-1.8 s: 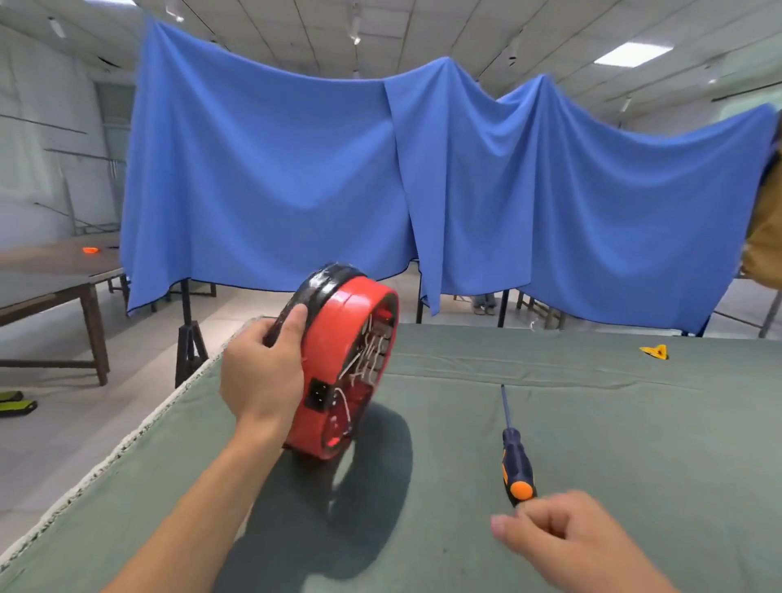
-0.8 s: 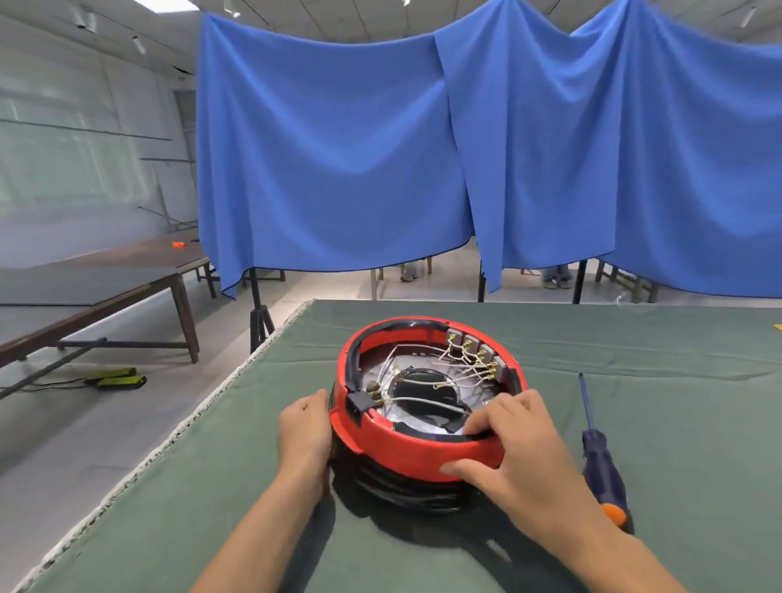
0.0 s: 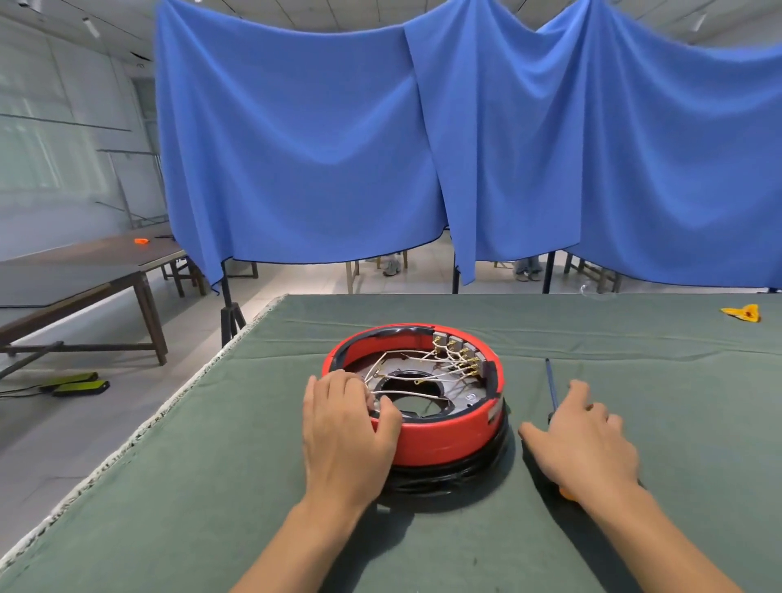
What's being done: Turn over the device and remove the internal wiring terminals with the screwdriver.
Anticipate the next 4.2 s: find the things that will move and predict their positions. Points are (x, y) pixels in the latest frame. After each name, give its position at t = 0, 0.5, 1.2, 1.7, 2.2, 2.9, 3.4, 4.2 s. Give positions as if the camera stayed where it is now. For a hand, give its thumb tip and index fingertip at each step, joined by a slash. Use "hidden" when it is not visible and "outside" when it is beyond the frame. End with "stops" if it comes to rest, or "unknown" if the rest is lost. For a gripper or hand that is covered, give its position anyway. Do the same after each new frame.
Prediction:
screwdriver with dark blue and orange handle: (557, 422) (552, 390) (552, 302) (517, 264) (524, 255) (518, 267) (527, 262) (496, 236)
left hand: (379, 396)/(368, 416) (375, 410)/(366, 423) (400, 328)/(397, 337) (415, 352)/(421, 321) (415, 325)/(425, 321) (445, 326)/(443, 315) (424, 347)/(434, 322) (435, 342)/(437, 321)
right hand: (523, 421)/(572, 396) (554, 383)/(530, 373) (534, 303)/(543, 294) (505, 253)/(506, 259) (501, 238)/(505, 269) (482, 272)/(481, 282) (498, 269)/(490, 283) (472, 243)/(476, 260)

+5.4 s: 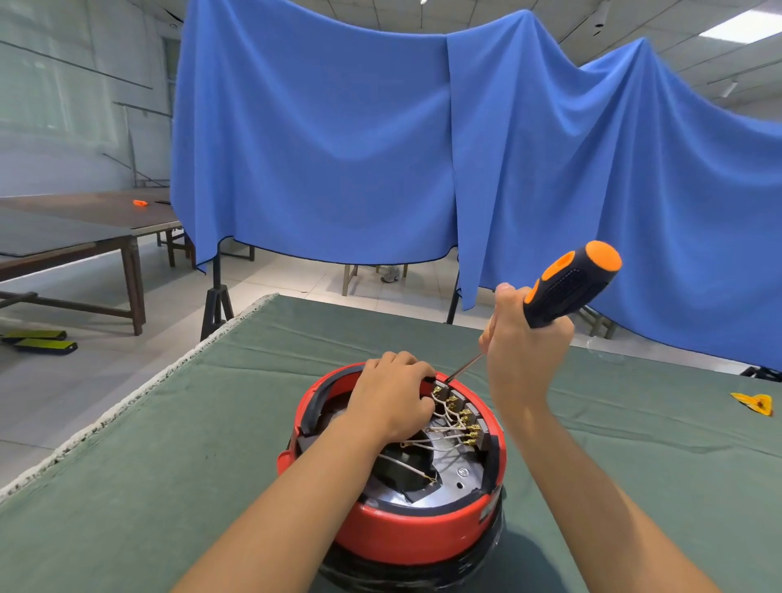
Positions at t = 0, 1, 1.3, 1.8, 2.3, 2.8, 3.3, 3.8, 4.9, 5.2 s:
screwdriver with dark blue and orange handle: (530, 314) (499, 284) (516, 271) (519, 294) (476, 290) (521, 278) (548, 296) (468, 325) (535, 290) (517, 298)
left hand: (429, 391)/(436, 364) (430, 390)/(437, 361) (431, 387)/(437, 361) (429, 386)/(437, 361) (425, 385)/(423, 374) (426, 385)/(418, 396) (424, 383)/(417, 394) (424, 384)/(422, 389) (423, 370)/(420, 383) (421, 374)/(418, 386)
right hand: (501, 287)/(509, 326) (471, 275)/(495, 293) (493, 258)/(510, 276) (491, 280)/(497, 307) (449, 282)/(472, 299) (502, 268)/(514, 278) (523, 281)/(536, 300) (440, 306)/(467, 326) (515, 277)/(521, 282) (486, 285)/(497, 306)

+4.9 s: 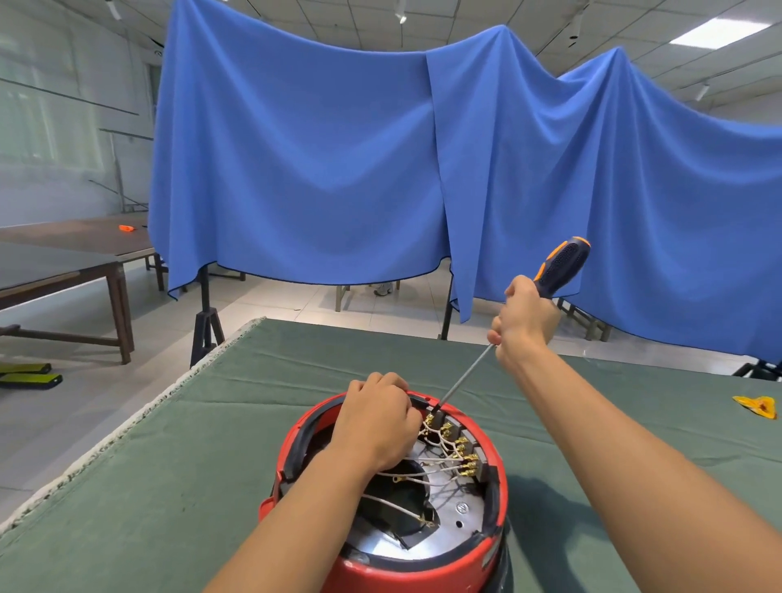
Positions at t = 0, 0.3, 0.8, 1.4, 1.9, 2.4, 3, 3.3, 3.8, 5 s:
screwdriver with dark blue and orange handle: (525, 306) (507, 318) (507, 317) (527, 306) (555, 336) (526, 314) (529, 315) (520, 344) (548, 332) (560, 343)
left hand: (414, 397)/(412, 409) (413, 401)/(410, 414) (414, 404)/(418, 408) (417, 405)/(420, 416) (390, 402)/(417, 410) (390, 407)/(410, 387) (390, 399)/(412, 383) (384, 399)/(412, 382) stops
right hand: (505, 294)/(511, 299) (474, 306)/(487, 328) (471, 305)/(492, 327) (499, 293)/(512, 313) (535, 322)/(545, 332) (501, 296)/(512, 314) (504, 295)/(517, 316) (495, 327)/(509, 345) (524, 309)/(540, 335) (540, 325)/(553, 339)

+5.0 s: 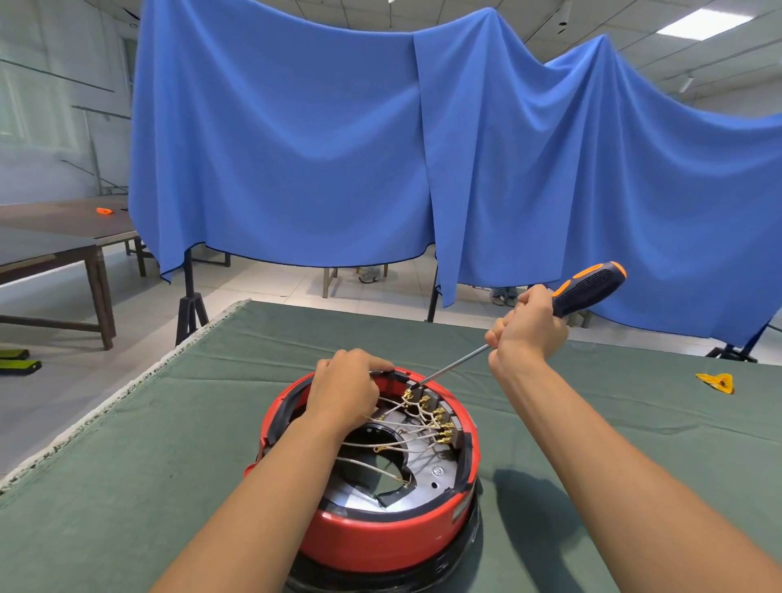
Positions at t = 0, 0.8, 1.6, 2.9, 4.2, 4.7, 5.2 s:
round red and black appliance base: (370, 477) (367, 478) (372, 490) (405, 498) (408, 480) stops
screwdriver with dark blue and orange handle: (533, 318) (508, 342) (546, 312) (507, 294) (446, 259) (461, 257) (477, 277)
left hand: (361, 373)/(392, 359) (351, 378)/(387, 360) (374, 389)/(386, 366) (402, 371)/(375, 395) (390, 362)/(374, 387) stops
right hand: (515, 301)/(526, 314) (493, 324)/(500, 335) (517, 289)/(515, 316) (482, 292)/(497, 312) (433, 258)/(459, 266) (451, 257)/(462, 262) (465, 252)/(483, 269)

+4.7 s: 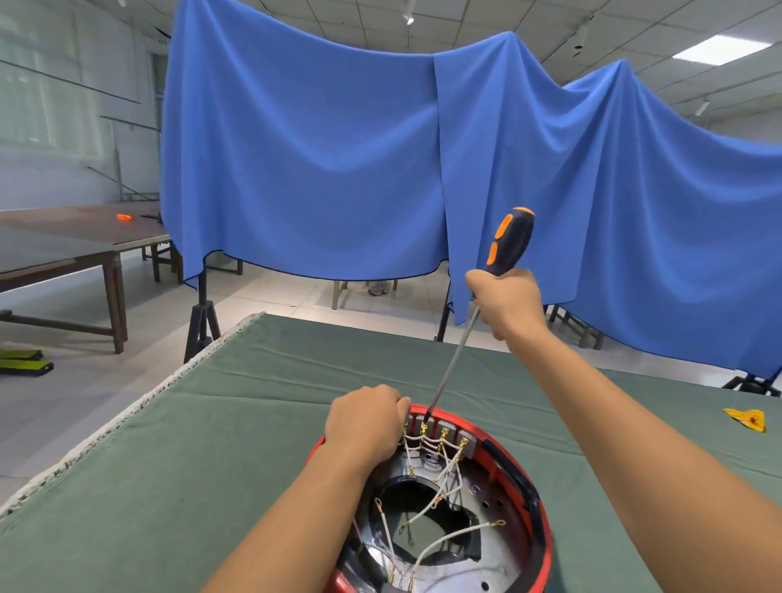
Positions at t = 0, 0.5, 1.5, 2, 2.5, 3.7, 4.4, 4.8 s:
screwdriver with dark blue and orange handle: (486, 284) (506, 307) (510, 333) (504, 331) (480, 291) (494, 305) (488, 299) (511, 301)
left hand: (406, 388)/(392, 412) (405, 388)/(390, 413) (408, 387)/(393, 410) (407, 387)/(393, 412) (405, 386)/(393, 414) (422, 401)/(411, 407) stops
right hand: (476, 283)/(488, 289) (493, 280)/(513, 299) (514, 291)/(515, 309) (508, 285)/(515, 302) (482, 237)/(486, 255) (497, 253)/(515, 271) (489, 260)/(493, 270) (516, 254)/(523, 272)

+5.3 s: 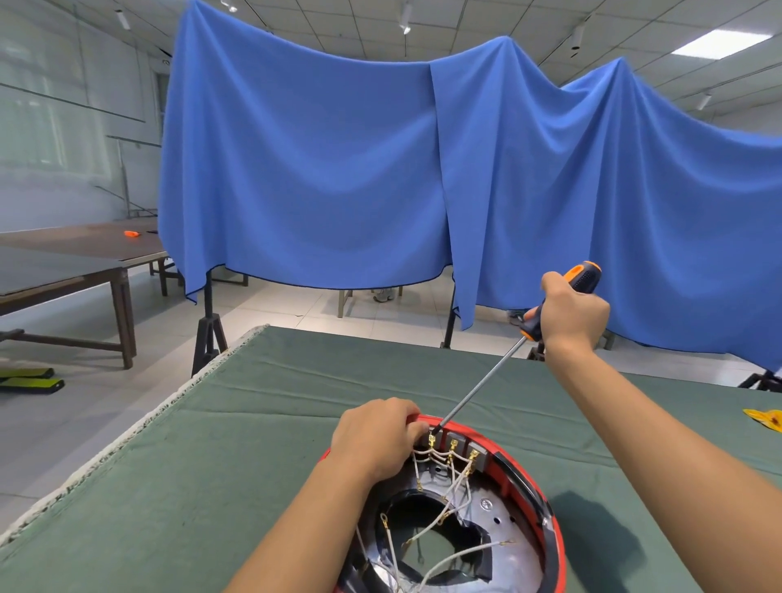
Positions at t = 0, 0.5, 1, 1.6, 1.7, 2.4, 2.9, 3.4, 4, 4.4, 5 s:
round red and black appliance base: (440, 528) (443, 532) (436, 530) (451, 531) (453, 530) (457, 529) (457, 531) (460, 529) (462, 533) (461, 530) (459, 527)
screwdriver with dark blue and orange handle: (535, 326) (512, 350) (558, 338) (539, 355) (545, 356) (553, 354) (533, 354) (473, 297) (507, 311) (520, 324) (520, 331)
left hand: (426, 414)/(418, 419) (424, 413)/(416, 418) (427, 413)/(421, 412) (404, 414)/(400, 411) (414, 408)/(419, 391) (426, 412)/(434, 402) (429, 415)/(434, 402) (426, 415)/(433, 401) (431, 420)/(432, 402) (434, 415)/(429, 399) (432, 411)/(426, 405)
right hand: (545, 285)/(539, 302) (515, 312)/(518, 321) (571, 284)/(576, 306) (541, 295)/(545, 325) (549, 293)/(545, 325) (569, 289)/(560, 314) (543, 293)/(546, 317) (463, 240)/(480, 258) (505, 252)/(525, 271) (522, 257)/(539, 282) (526, 264)/(543, 289)

